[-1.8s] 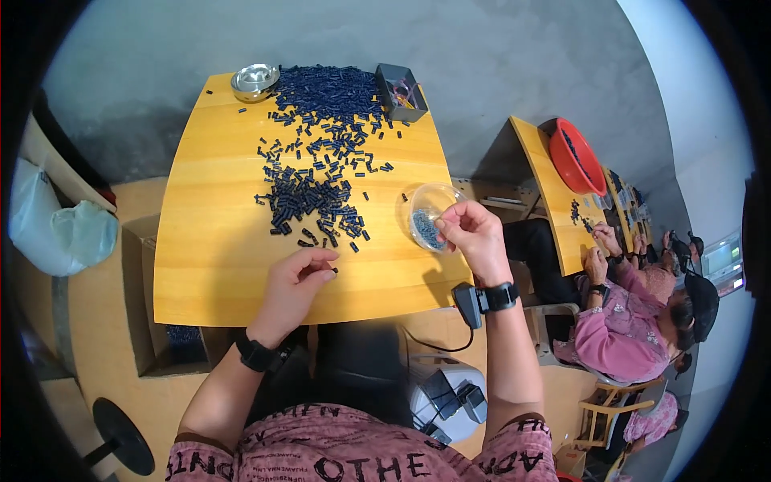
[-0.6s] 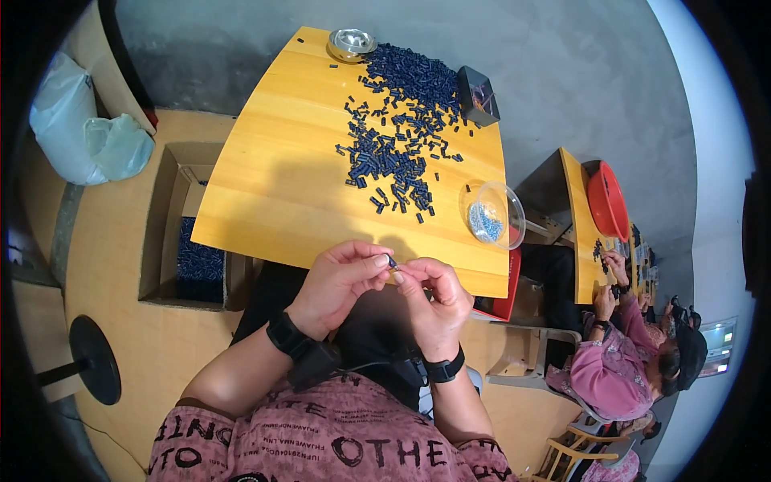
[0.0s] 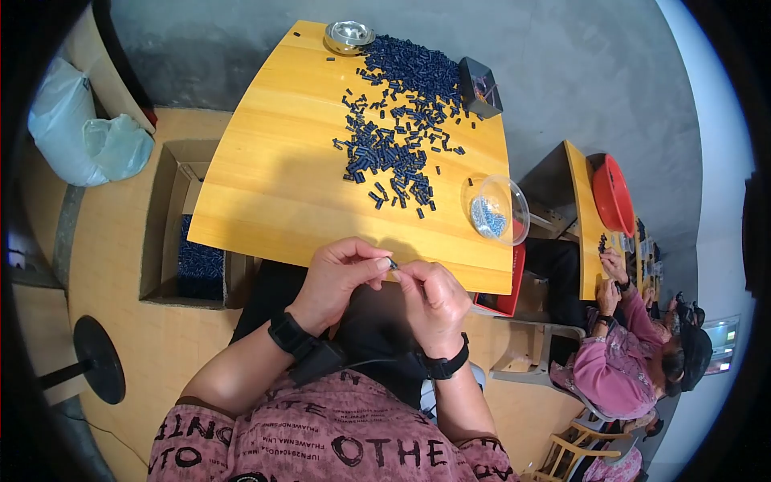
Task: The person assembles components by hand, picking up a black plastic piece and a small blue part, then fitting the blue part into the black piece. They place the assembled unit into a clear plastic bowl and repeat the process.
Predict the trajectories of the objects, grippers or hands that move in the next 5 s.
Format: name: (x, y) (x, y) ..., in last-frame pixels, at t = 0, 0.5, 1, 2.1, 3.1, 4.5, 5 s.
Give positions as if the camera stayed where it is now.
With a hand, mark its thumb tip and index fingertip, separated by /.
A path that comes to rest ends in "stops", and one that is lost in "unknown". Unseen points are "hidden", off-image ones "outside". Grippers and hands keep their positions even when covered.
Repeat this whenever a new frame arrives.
black plastic piece: (393, 264) (388, 265) hidden (375, 239) (397, 271) (386, 238) hidden
black plastic piece: hidden hidden hidden (397, 247) (403, 279) (387, 239) hidden
small blue part: (396, 268) (390, 269) hidden (377, 241) hidden hidden hidden
left hand: (382, 263)/(386, 258) (376, 261)/(382, 256) (381, 264)/(383, 260) (365, 237)/(370, 229) (389, 265)/(392, 257) (384, 238)/(389, 229) (389, 245)/(391, 241)
right hand: (400, 274)/(409, 272) (396, 275)/(394, 265) (394, 271)/(393, 266) (401, 254)/(402, 250) (410, 287)/(417, 282) (393, 244)/(398, 240) (389, 245)/(393, 246)

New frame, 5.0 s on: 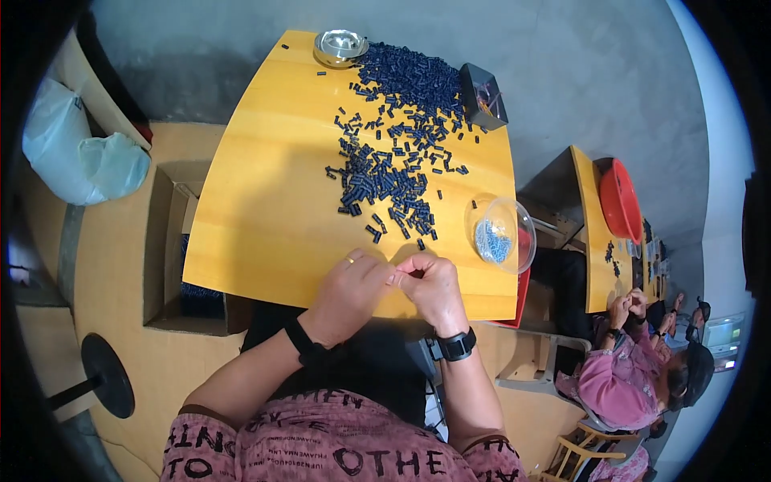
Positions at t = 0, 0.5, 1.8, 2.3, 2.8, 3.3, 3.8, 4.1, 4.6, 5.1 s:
black plastic piece: (377, 237) (377, 237) (377, 237) (376, 234) (393, 264) (403, 319) (408, 342) (406, 346) (397, 326) (399, 313)
small blue part: hidden hidden hidden hidden (433, 291) (412, 320) (410, 344) (408, 343) (398, 327) (394, 303)
left hand: (389, 279)/(390, 276) (390, 279)/(389, 276) (233, 254)/(234, 245) (376, 238)/(372, 234) (383, 268)/(380, 264) (396, 320)/(404, 311) (399, 335)/(403, 332) (399, 342)/(403, 337) (386, 314)/(393, 312) (391, 305)/(394, 301)
right hand: (389, 275)/(393, 276) (391, 274)/(397, 273) (496, 221)/(500, 222) (518, 222)/(519, 221) (440, 288)/(441, 279) (423, 326)/(429, 313) (420, 344)/(427, 344) (412, 349)/(420, 340) (404, 334)/(407, 323) (406, 319)/(407, 312)

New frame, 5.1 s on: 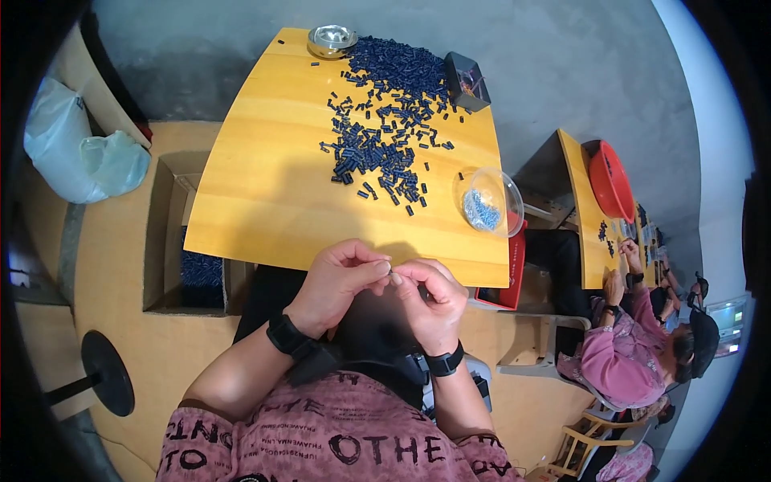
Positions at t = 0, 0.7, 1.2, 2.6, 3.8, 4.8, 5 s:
black plastic piece: (390, 271) (378, 233) (379, 230) (398, 287) hidden hidden hidden
black plastic piece: hidden hidden (425, 189) (404, 295) hidden hidden hidden
small blue part: (385, 264) (380, 235) (381, 232) hidden hidden hidden hidden
left hand: (383, 264)/(385, 261) (368, 227)/(369, 225) (369, 224)/(371, 223) (388, 283)/(390, 278) (378, 246)/(381, 238) (386, 236)/(388, 224) (388, 237)/(389, 226)
right hand: (397, 278)/(399, 271) (421, 203)/(420, 198) (430, 203)/(431, 198) (415, 295)/(417, 288) (392, 257)/(392, 255) (390, 236)/(395, 234) (385, 237)/(396, 238)

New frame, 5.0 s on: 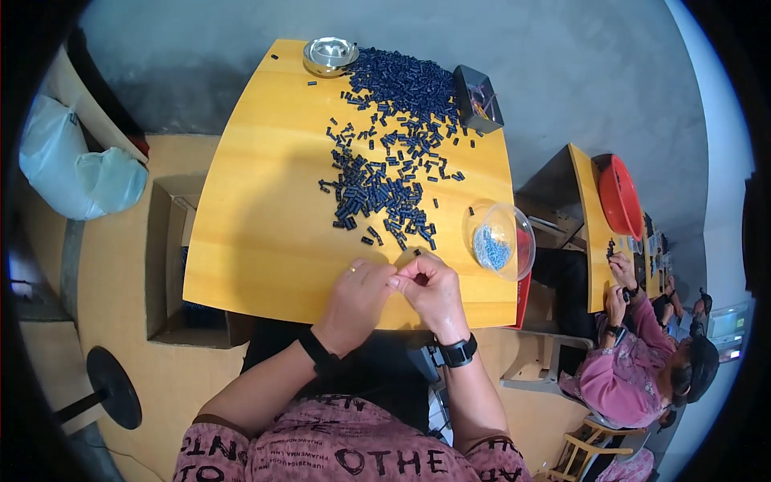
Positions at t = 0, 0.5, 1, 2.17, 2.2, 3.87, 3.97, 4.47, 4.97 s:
black plastic piece: (367, 241) (367, 241) (367, 241) hidden hidden (354, 299) (356, 300) (371, 309) (370, 307)
left hand: (394, 285)/(395, 275) (391, 281)/(393, 277) (220, 289)/(219, 285) (361, 242)/(367, 236) (361, 242)/(366, 235) (354, 303)/(355, 291) (358, 305)/(358, 292) (370, 311)/(370, 300) (368, 310)/(369, 300)
right hand: (391, 280)/(402, 280) (394, 278)/(405, 281) (489, 269)/(488, 263) (492, 223)/(493, 221) (492, 222)/(493, 220) (502, 237)/(503, 235) (499, 242)/(501, 238) (500, 229)/(504, 226) (498, 227)/(499, 225)

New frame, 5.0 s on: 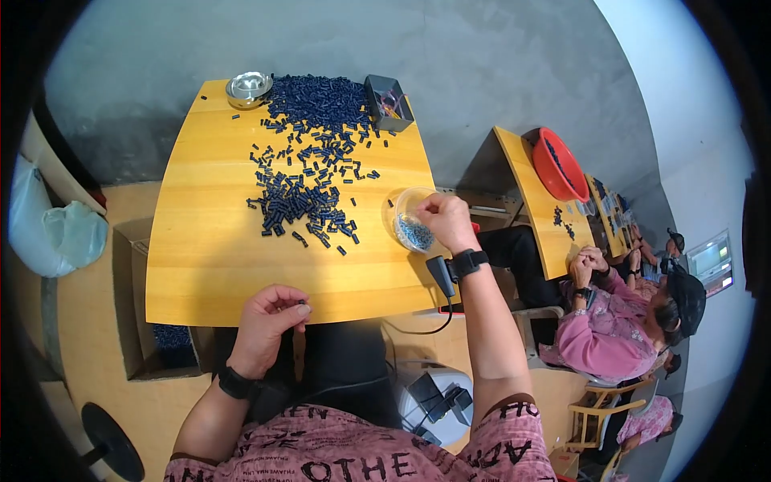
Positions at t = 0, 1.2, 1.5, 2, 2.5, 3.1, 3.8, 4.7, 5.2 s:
clear plastic bowl of blue parts: (417, 221) (414, 247) (431, 251) (410, 251) stops
black plastic piece: (301, 302) (296, 303) (298, 304) (298, 305) (299, 304) (298, 305) (318, 321) (307, 312) (309, 307)
small blue part: hidden hidden hidden hidden hidden hidden (343, 323) (315, 314) (315, 310)
left hand: (303, 308)/(302, 299) (297, 309)/(297, 299) (297, 310)/(298, 300) (297, 311)/(298, 301) (297, 311)/(297, 300) (299, 311)/(299, 299) (322, 330)/(322, 311) (298, 305)/(298, 302) (302, 307)/(309, 298)
right hand: (421, 215)/(422, 213) (437, 228)/(433, 231) (447, 233)/(443, 233) (439, 244)/(443, 247) (394, 255)/(395, 253) (411, 244)/(413, 241) (349, 327)/(346, 312) (321, 322)/(330, 310) (321, 316)/(329, 309)

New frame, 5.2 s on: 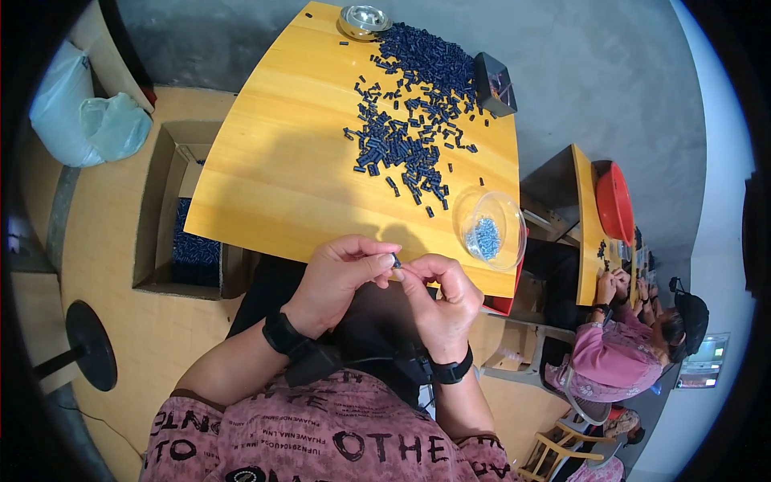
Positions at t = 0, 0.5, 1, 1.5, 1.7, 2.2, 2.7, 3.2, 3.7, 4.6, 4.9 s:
black plastic piece: (395, 260) (389, 261) (376, 234) (374, 231) (382, 235) (395, 252) (400, 260) (398, 262) (405, 261) (402, 245) (406, 244)
black plastic piece: (396, 192) (396, 192) (396, 192) (394, 203) (399, 249) (405, 264) (404, 269) (401, 270) (407, 265) (405, 250) (408, 248)
small blue part: (399, 265) (391, 265) (378, 236) (377, 232) (384, 237) (398, 257) hidden hidden hidden hidden hidden
left hand: (386, 258)/(394, 250) (383, 260)/(389, 253) (366, 229)/(375, 227) (363, 226)/(372, 221) (369, 231)/(378, 224) (383, 245)/(391, 236) (389, 253)/(396, 244) (391, 257)/(392, 249) (397, 259)/(401, 250) (394, 244)/(402, 234) (398, 243)/(407, 235)
right hand: (403, 272)/(416, 268) (393, 270)/(400, 267) (402, 228)/(403, 222) (403, 211)/(408, 209) (406, 254)/(409, 248) (412, 273)/(415, 265) (409, 277)/(414, 272) (402, 273)/(413, 274) (406, 271)/(418, 272) (404, 257)/(413, 256) (406, 254)/(416, 253)

